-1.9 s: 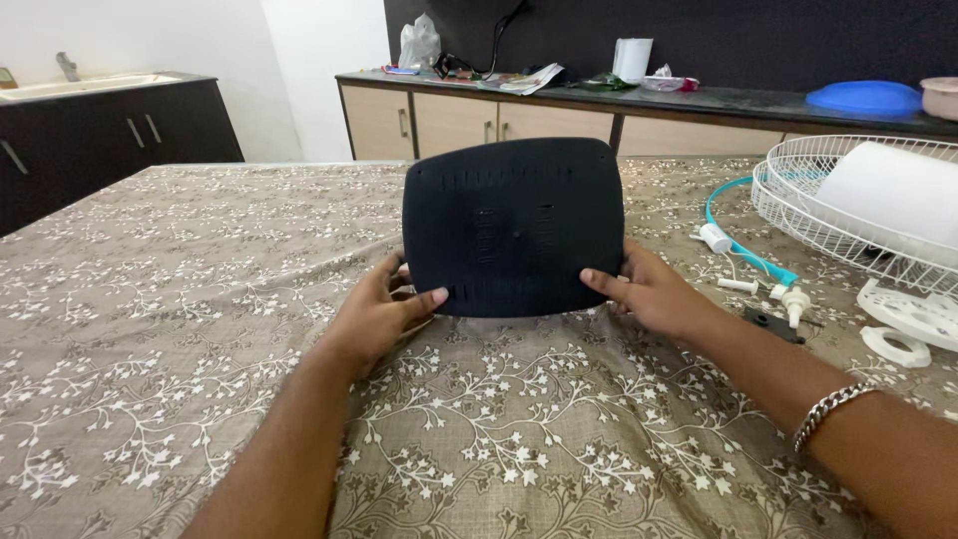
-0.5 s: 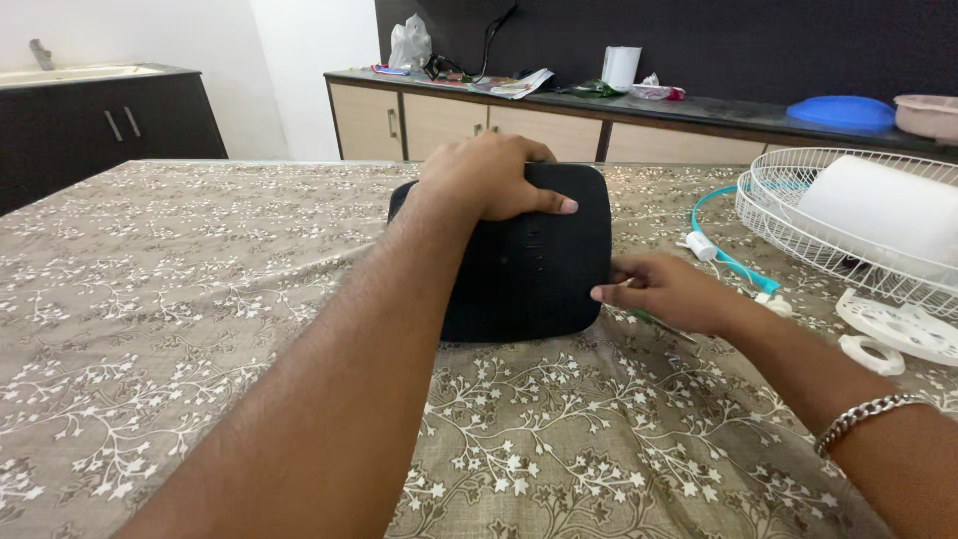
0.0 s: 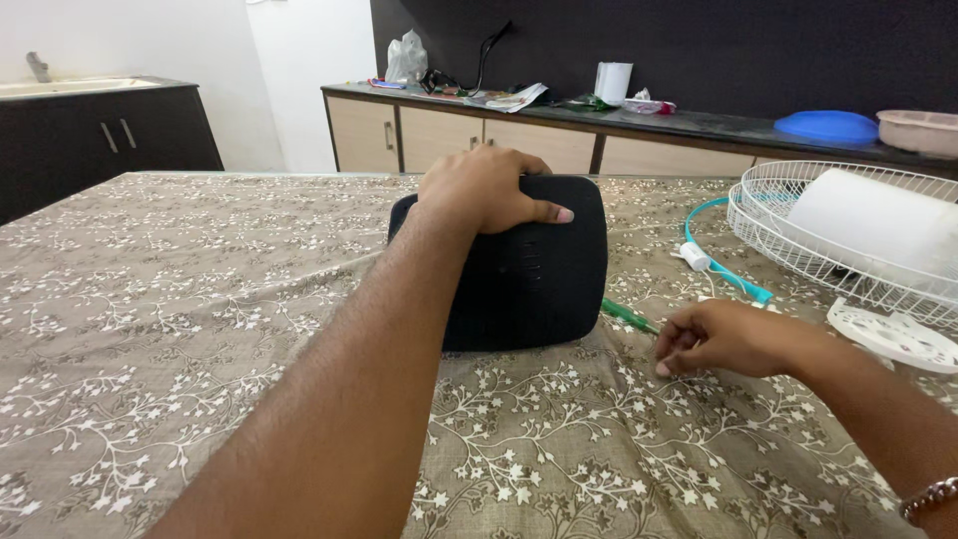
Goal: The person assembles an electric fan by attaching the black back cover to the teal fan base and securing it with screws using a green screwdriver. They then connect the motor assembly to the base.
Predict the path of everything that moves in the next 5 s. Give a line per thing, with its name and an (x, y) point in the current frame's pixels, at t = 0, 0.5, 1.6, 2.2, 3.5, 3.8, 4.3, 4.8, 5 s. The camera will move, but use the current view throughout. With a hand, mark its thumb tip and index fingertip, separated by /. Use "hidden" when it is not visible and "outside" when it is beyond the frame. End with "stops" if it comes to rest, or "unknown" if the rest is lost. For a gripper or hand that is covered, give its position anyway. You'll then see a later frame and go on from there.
green screwdriver: (636, 320) (636, 320) (636, 320) (636, 320) (636, 320) (617, 314) (705, 149) (645, 181) (641, 181)
small silver screw: hidden hidden (576, 208) (586, 188) hidden (578, 189) stops
left hand: (571, 225)/(541, 173) (569, 223)/(541, 170) (564, 213)/(572, 163) (568, 212)/(567, 176) (583, 205)/(580, 188) (589, 212)/(577, 179) (586, 207)/(583, 168) (584, 207)/(576, 166) (588, 206)/(574, 174)
right hand: (657, 371)/(665, 362) (688, 364)/(691, 351) (578, 219)/(579, 211) (601, 194)/(593, 194) (616, 259)/(622, 266) (616, 324)/(620, 312) (712, 143)/(718, 128) (633, 181)/(654, 171) (625, 184)/(649, 171)

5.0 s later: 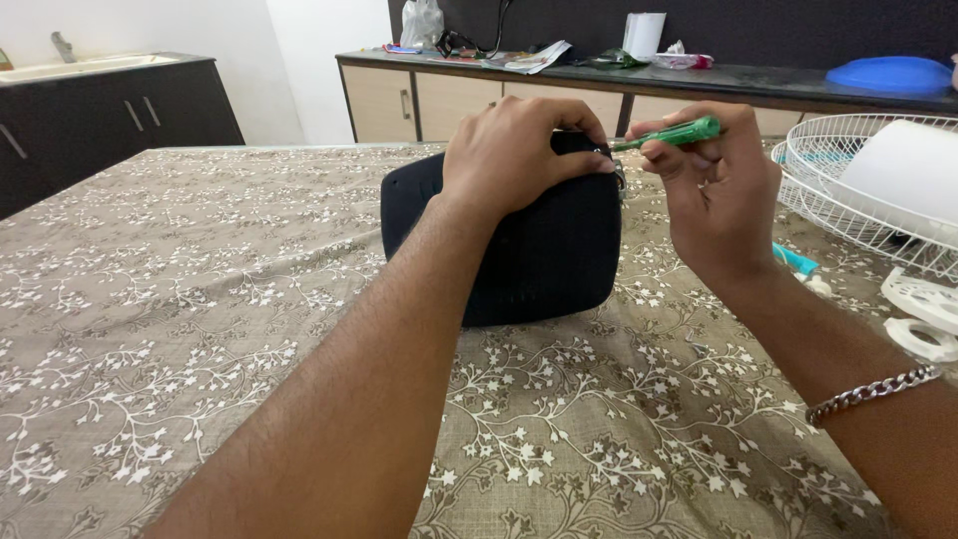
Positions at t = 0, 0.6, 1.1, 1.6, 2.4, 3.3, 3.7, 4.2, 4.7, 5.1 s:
green screwdriver: (668, 136) (656, 146) (654, 150) (633, 144) hidden (642, 149) (624, 154) (632, 153) (629, 155) (646, 146)
right hand: (649, 144)/(676, 130) (636, 156)/(660, 132) (638, 161)/(680, 116) (625, 150)/(633, 120) (624, 144)/(619, 122) (641, 162)/(649, 127) (631, 164)/(624, 136) (638, 165)/(640, 129) (629, 168)/(629, 130) (631, 151)/(652, 130)

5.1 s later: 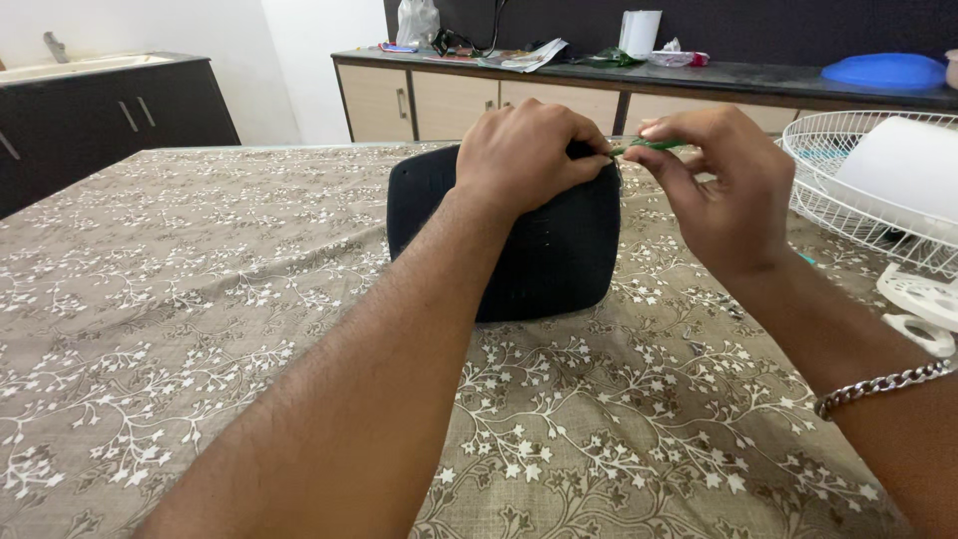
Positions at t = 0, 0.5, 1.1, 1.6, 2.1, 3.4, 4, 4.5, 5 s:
fan base with black back cover: (507, 229) (507, 228) (511, 228) (516, 235) (508, 229) (513, 222) (502, 169) (489, 166) (484, 179)
green screwdriver: (647, 144) (621, 154) (673, 136) (727, 172) (717, 303) (663, 257) (639, 271) (633, 268) (667, 244)
small silver screw: hidden hidden hidden (604, 155) (604, 155) (610, 150) (607, 115) (599, 111) (575, 89)
left hand: (601, 169)/(597, 150) (606, 164)/(595, 147) (610, 166)/(602, 150) (620, 136)/(619, 97) (445, 248)/(394, 222) (463, 272)/(447, 261) (418, 197)/(410, 209) (548, 228)/(536, 231) (571, 235)/(554, 235)
right hand: (632, 149)/(653, 129) (630, 170)/(615, 135) (656, 128)/(686, 118) (715, 118)/(700, 141) (691, 346)/(718, 340) (631, 266)/(637, 271) (610, 232)/(610, 255) (592, 233)/(596, 255) (628, 231)/(624, 219)

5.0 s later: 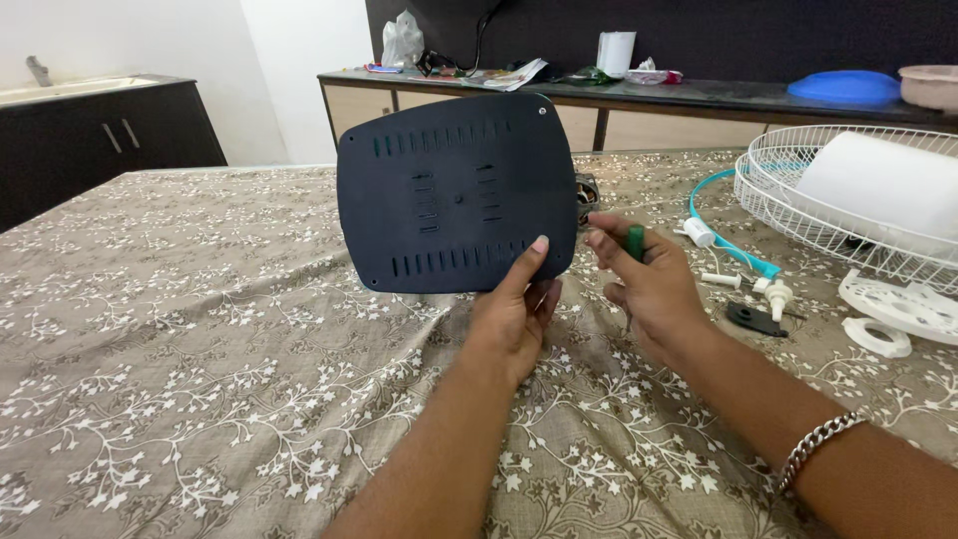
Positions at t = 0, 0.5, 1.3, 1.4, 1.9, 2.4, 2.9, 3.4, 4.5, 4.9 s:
green screwdriver: (635, 255) (625, 261) (622, 255) (623, 255) (640, 238) (642, 202) (639, 228) (637, 228) (620, 227) (604, 228)
small silver screw: (542, 109) (562, 112) (545, 106) (546, 108) (546, 107) (557, 115) (549, 109) stops
small silver screw: (588, 225) (576, 246) (574, 249) (574, 252) (574, 248) (572, 254) (569, 248) (567, 247) stops
left hand: (543, 249)/(529, 248) (552, 253)/(533, 246) (555, 256)/(546, 249) (557, 258)/(551, 254) (556, 257)/(546, 250) (558, 256)/(537, 241) stops
right hand: (597, 243)/(593, 231) (592, 255)/(583, 247) (586, 251)/(583, 252) (586, 250)/(583, 255) (619, 238)/(598, 236) (645, 216)/(633, 198) (623, 238)/(633, 217) (619, 239)/(634, 216) (598, 243)/(627, 187) (600, 239)/(605, 190)

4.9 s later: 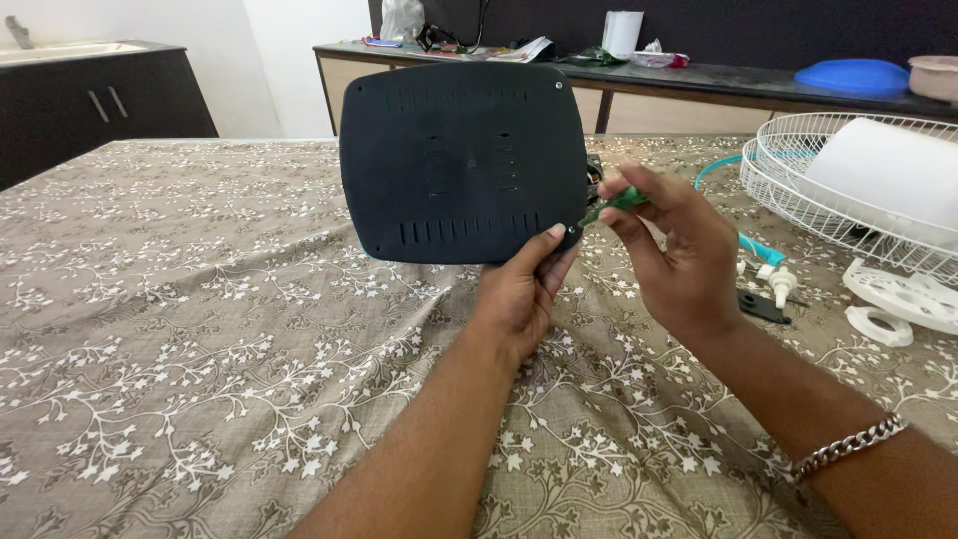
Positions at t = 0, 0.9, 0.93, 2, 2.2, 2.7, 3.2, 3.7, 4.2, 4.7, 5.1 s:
green screwdriver: (615, 204) (621, 215) (619, 214) (621, 212) (620, 218) (623, 216) (615, 223) (627, 215) (615, 227) stops
small silver screw: (558, 84) (562, 90) (561, 92) (559, 96) (562, 96) (564, 96) (570, 101) (575, 100) (572, 105) (579, 107) (569, 105)
small silver screw: (570, 228) (570, 233) (570, 233) (565, 236) (569, 239) (569, 238) (574, 244) (575, 242) (572, 245) (578, 247) (569, 246)
left hand: (557, 232)/(546, 218) (558, 234)/(545, 221) (557, 233)/(545, 221) (553, 238)/(536, 226) (555, 238)/(541, 225) (556, 239)/(543, 232) (558, 240)/(547, 223) (562, 243)/(547, 232) (560, 244)/(549, 232) (564, 247)/(558, 243) (559, 245)/(553, 234)
right hand: (609, 216)/(618, 163) (597, 231)/(610, 178) (603, 229)/(614, 174) (615, 225)/(628, 166) (599, 219)/(617, 192) (607, 228)/(613, 176) (589, 240)/(603, 189) (609, 228)/(627, 178) (602, 241)/(606, 203) (598, 239)/(615, 195) (606, 245)/(623, 188)

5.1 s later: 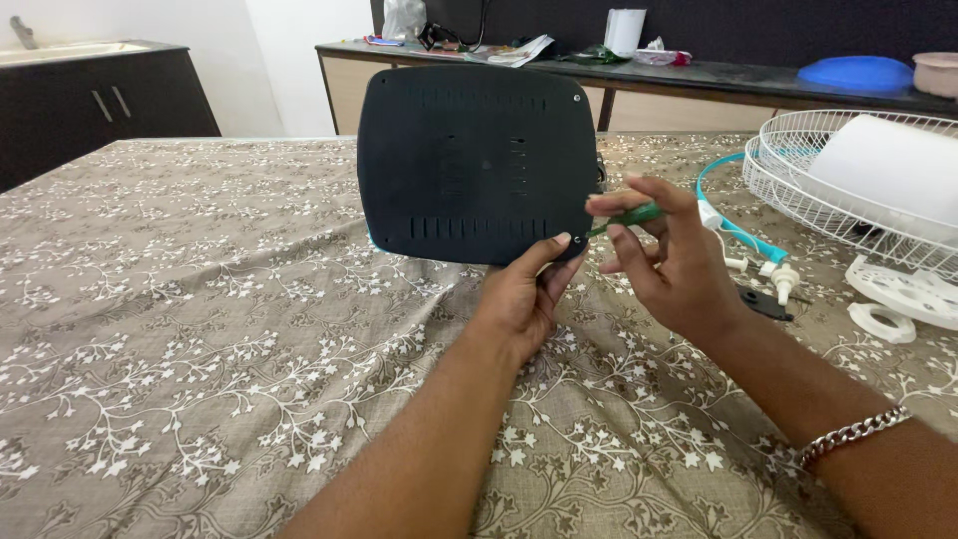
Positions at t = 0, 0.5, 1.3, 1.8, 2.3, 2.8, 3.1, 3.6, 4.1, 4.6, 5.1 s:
fan base with black back cover: (479, 166) (502, 162) (521, 177) (527, 178) (509, 131) (498, 122) (495, 121) (527, 135) (532, 142) (536, 142) (529, 137)
green screwdriver: (626, 219) (673, 187) (663, 210) (712, 269) (697, 300) (678, 276) (592, 218) (547, 258) (540, 259) (541, 260) (529, 269)
small silver screw: (576, 97) (605, 103) (614, 90) (612, 89) (563, 18) outside outside (569, 18) (577, 28) (584, 29) (571, 23)
small silver screw: (576, 240) (594, 245) (621, 236) (627, 229) (629, 150) (622, 121) (616, 105) (645, 147) (644, 160) (646, 162) (643, 152)
small silver screw: hidden hidden hidden (672, 326) hidden hidden hidden (508, 261) (499, 260) (495, 267) hidden
left hand: (565, 239)/(559, 228) (581, 243)/(566, 231) (430, 186)/(433, 211) (451, 182)/(432, 192) (432, 170)/(428, 171) (428, 184)/(430, 178) (421, 194)/(429, 183) (451, 193)/(458, 195) stops
right hand: (613, 239)/(632, 180) (654, 189)/(665, 171) (620, 206)/(615, 206) (666, 309)/(682, 298) (665, 337)/(684, 329) (653, 290)/(668, 304) (563, 234)/(562, 241) (520, 266)/(504, 265) (510, 264)/(499, 264) (504, 263)/(508, 266) (491, 268)/(490, 242)

